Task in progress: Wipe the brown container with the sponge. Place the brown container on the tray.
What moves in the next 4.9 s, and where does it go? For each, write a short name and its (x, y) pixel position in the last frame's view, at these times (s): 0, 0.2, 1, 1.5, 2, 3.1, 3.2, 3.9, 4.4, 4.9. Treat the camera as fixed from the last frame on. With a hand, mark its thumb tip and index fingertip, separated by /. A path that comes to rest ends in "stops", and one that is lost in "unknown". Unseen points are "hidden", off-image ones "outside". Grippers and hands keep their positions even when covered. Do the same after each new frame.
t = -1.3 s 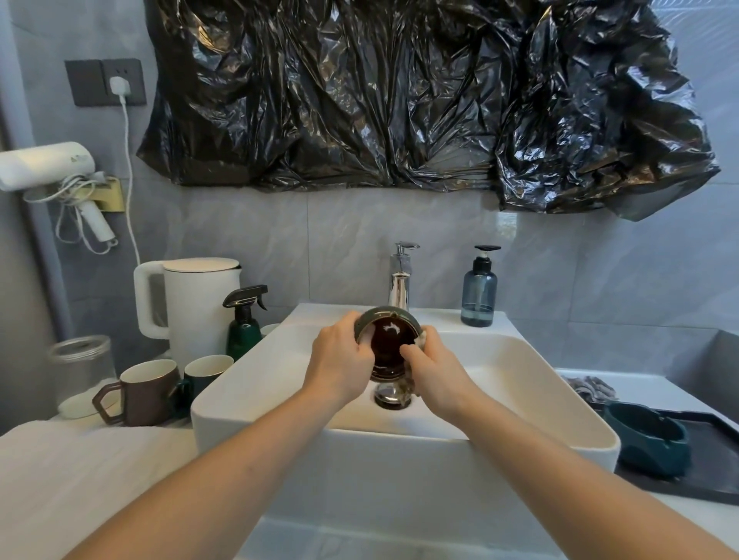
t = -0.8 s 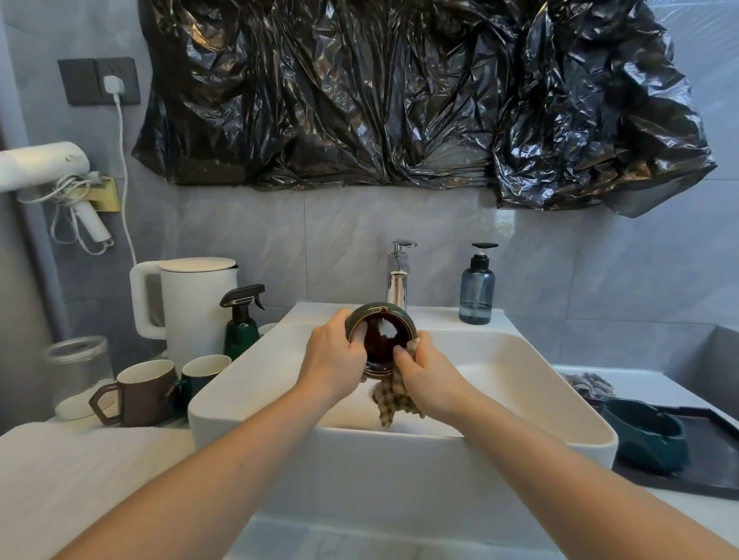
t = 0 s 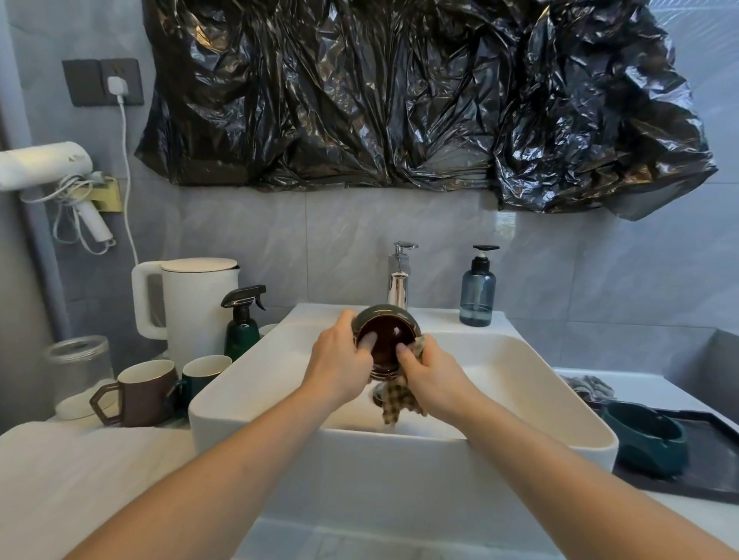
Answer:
round brown ceramic container: (386, 339) (390, 357) (395, 385) (384, 346) (288, 355) (290, 370) (292, 373) (402, 378) (613, 439) outside
checkered beige sponge cloth: (400, 390) (418, 340) (401, 342) (417, 403) (394, 381) (345, 312) stops
left hand: (373, 330)/(369, 326) (380, 345)/(383, 341) (390, 352)/(396, 357) (364, 324)/(370, 322) (268, 334)/(269, 330) (270, 342)/(275, 343) (275, 345)/(280, 349) (392, 354)/(402, 355) (543, 373)/(542, 409) (581, 420)/(558, 433)
right hand: (400, 341)/(401, 345) (409, 338)/(403, 333) (414, 359)/(388, 323) (397, 333)/(393, 359) (381, 336)/(381, 355) (332, 320)/(350, 290) (333, 326)/(345, 300) (436, 373)/(420, 383) (658, 441)/(632, 441) outside

